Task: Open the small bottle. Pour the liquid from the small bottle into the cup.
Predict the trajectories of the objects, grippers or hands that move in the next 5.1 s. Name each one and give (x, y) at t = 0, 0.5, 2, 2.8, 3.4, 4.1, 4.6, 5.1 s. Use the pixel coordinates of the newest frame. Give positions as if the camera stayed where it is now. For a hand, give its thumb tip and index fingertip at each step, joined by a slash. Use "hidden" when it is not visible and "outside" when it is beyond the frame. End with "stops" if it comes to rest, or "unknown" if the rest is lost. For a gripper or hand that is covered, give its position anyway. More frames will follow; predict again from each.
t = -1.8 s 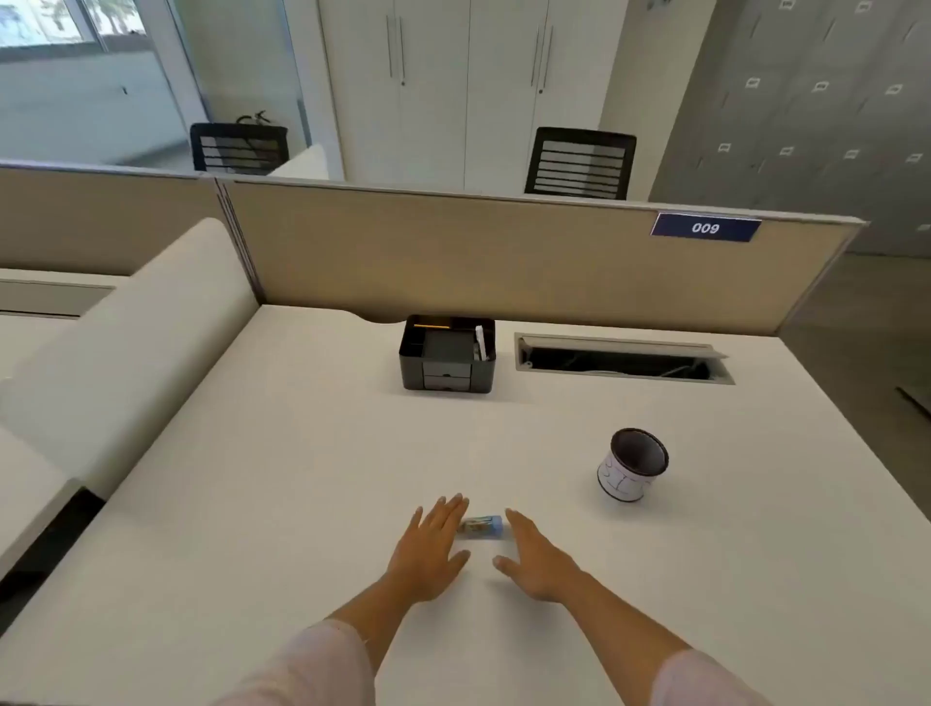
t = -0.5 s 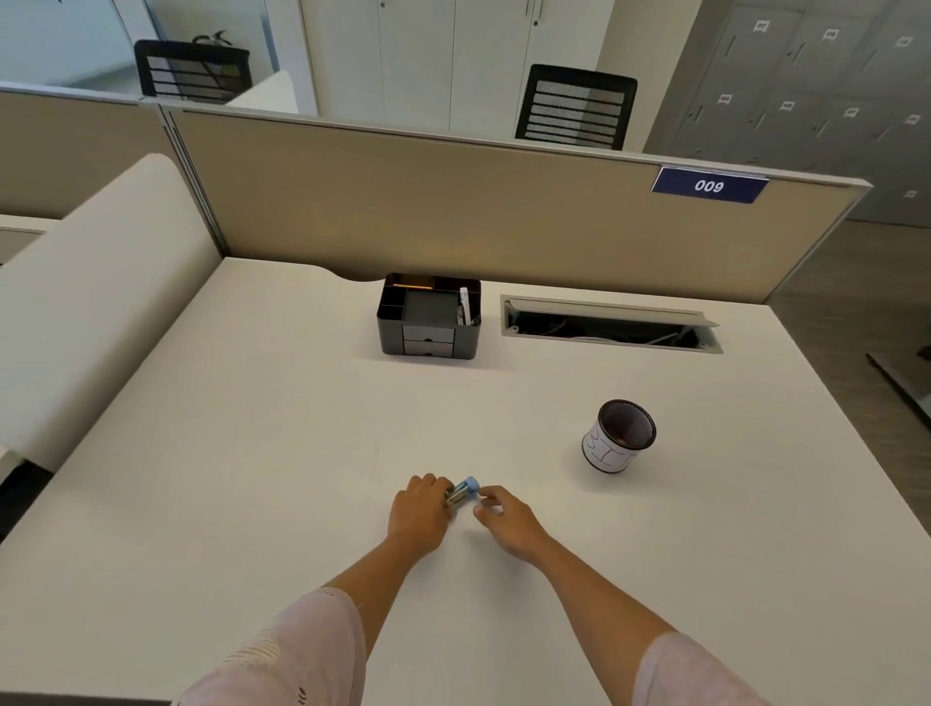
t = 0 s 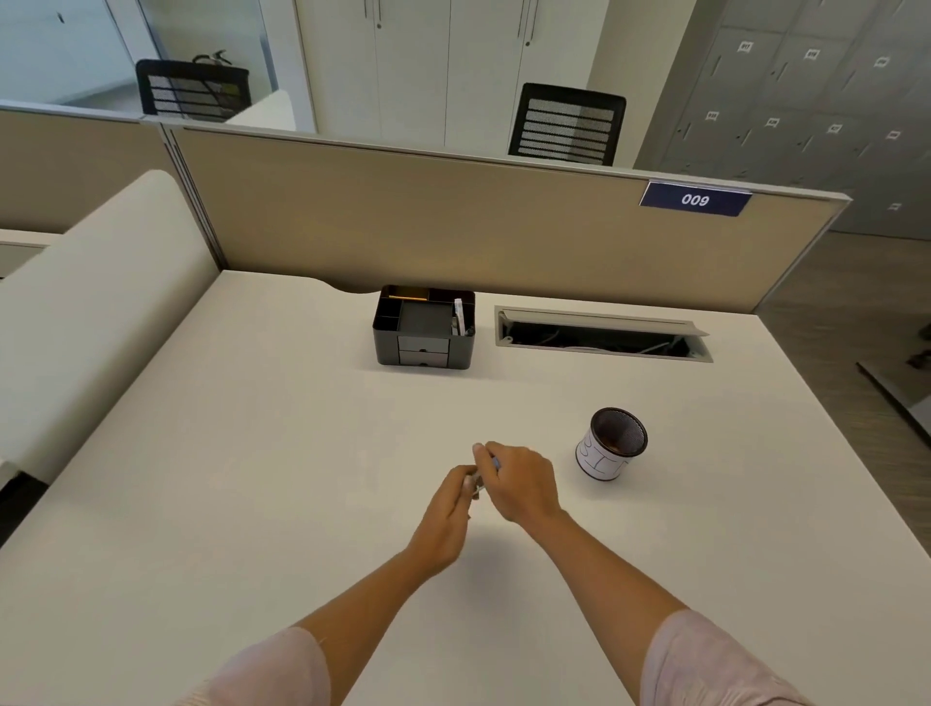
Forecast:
small clear bottle: (477, 480) (477, 475) (425, 496) (503, 422) (649, 420) (646, 438) (639, 437) (619, 436)
blue bottle cap: (493, 463) hidden (479, 536) stops
left hand: (468, 478)/(489, 483) (469, 449)/(471, 479) (419, 496)/(418, 517) (503, 422)/(523, 435) (595, 443)/(597, 413) (590, 481)/(605, 437) (592, 485)/(605, 437) (547, 498)/(558, 467)
right hand: (481, 444)/(494, 476) (483, 433)/(491, 465) (458, 543)/(484, 532) (495, 434)/(498, 428) (648, 418)/(637, 426) (656, 450)/(647, 431) (651, 443)/(644, 428) (636, 437)/(636, 426)

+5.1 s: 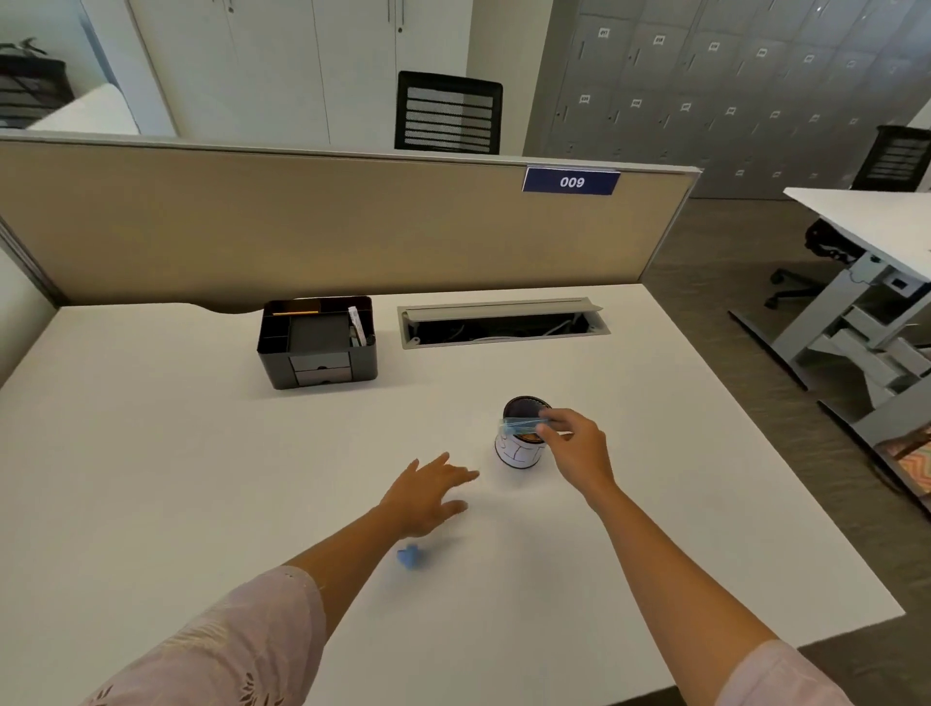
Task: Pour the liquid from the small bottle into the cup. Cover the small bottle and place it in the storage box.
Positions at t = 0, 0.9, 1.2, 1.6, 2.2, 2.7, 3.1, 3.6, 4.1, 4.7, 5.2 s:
small clear bottle: (525, 426) (413, 493) (394, 489) (378, 491) (372, 482) (374, 474) (375, 466) (377, 473) (364, 415) (320, 333) (316, 341)
blue bottle cap: (409, 555) (367, 499) (364, 495) (346, 496) (342, 487) (348, 478) (351, 473) (355, 475) (344, 427) (304, 335) (299, 342)
left hand: (466, 501)/(475, 466) (365, 491)/(370, 500) (358, 485)/(366, 490) (337, 476)/(349, 499) (333, 466)/(344, 491) (342, 460)/(350, 481) (342, 457)/(353, 475) (354, 458)/(354, 469) (334, 493)/(297, 447) (327, 511)/(305, 455) (327, 513)/(306, 456)
right hand: (541, 425)/(541, 413) (436, 492)/(431, 481) (418, 485)/(413, 477) (402, 494)/(392, 478) (394, 485)/(382, 469) (398, 471)/(387, 464) (396, 458)/(390, 451) (388, 477)/(385, 469) (372, 398)/(374, 404) (333, 325)/(339, 320) (339, 339)/(327, 329)

